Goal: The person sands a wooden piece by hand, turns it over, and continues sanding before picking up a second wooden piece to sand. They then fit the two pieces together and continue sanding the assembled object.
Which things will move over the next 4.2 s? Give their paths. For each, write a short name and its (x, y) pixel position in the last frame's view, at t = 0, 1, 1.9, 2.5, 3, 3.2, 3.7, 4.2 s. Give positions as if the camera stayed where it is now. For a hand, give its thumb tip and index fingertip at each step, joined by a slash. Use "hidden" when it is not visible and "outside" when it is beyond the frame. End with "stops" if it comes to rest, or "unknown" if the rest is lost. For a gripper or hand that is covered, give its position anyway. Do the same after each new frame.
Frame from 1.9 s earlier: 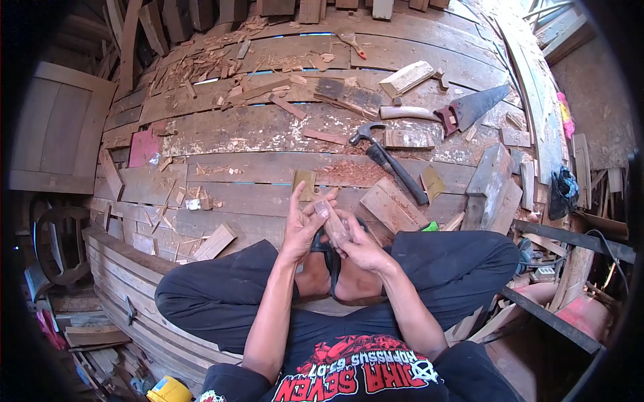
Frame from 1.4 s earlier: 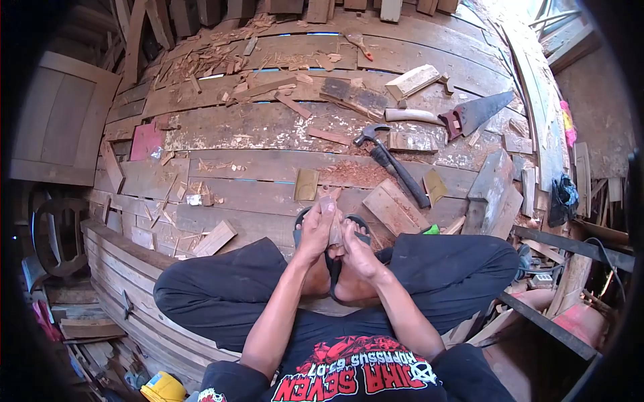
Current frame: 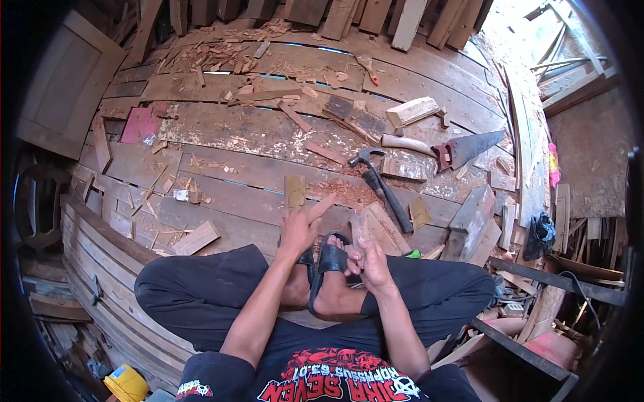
sandpaper-wrapped wooden block: (359, 232) (328, 224) (334, 235) (319, 239) (316, 245) (327, 235) (333, 216) (335, 217)
slender tapered wooden piece: (318, 209) (312, 228) (300, 228) (284, 226) (283, 229) (290, 219) (309, 242) (314, 240)
left hand: (319, 222)/(308, 214) (312, 225)/(325, 237) (325, 239)/(320, 204) (319, 237)/(328, 226) (314, 249)/(326, 231) (309, 225)/(318, 208) (314, 226)/(327, 228) (315, 228)/(328, 238)
right hand: (361, 236)/(353, 235) (324, 230)/(341, 210) (347, 228)/(326, 244) (325, 241)/(313, 247) (322, 265)/(311, 262) (326, 250)/(319, 241) (333, 230)/(345, 198) (333, 241)/(336, 211)

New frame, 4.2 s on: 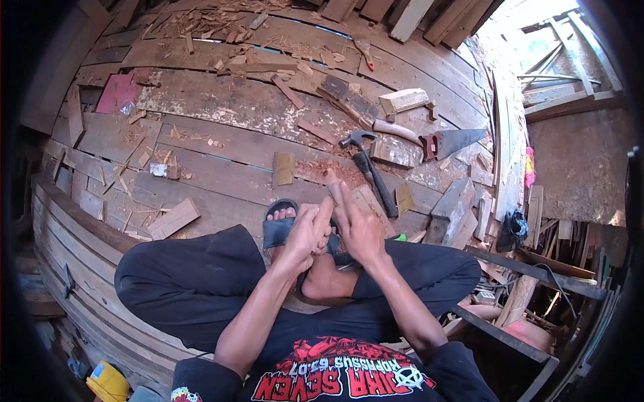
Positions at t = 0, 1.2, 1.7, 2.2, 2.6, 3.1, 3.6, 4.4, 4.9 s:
slender tapered wooden piece: (322, 220) (325, 219) (318, 216) (319, 219) (321, 216) (322, 212) (311, 202) (320, 217) (316, 211)
left hand: (315, 207)/(327, 218) (318, 202)/(327, 206) (310, 195)/(318, 199) (313, 202)/(322, 206) (310, 201)/(319, 205) (314, 201)/(321, 203) (301, 195)/(308, 196) (313, 201)/(326, 216) (307, 200)/(322, 216)
right hand: (334, 221)/(340, 190) (339, 208)/(346, 178) (333, 208)/(339, 182) (339, 210)/(344, 185) (335, 207)/(342, 183) (337, 207)/(343, 186) (326, 204)/(329, 183) (349, 192)/(340, 182) (331, 215)/(335, 191)

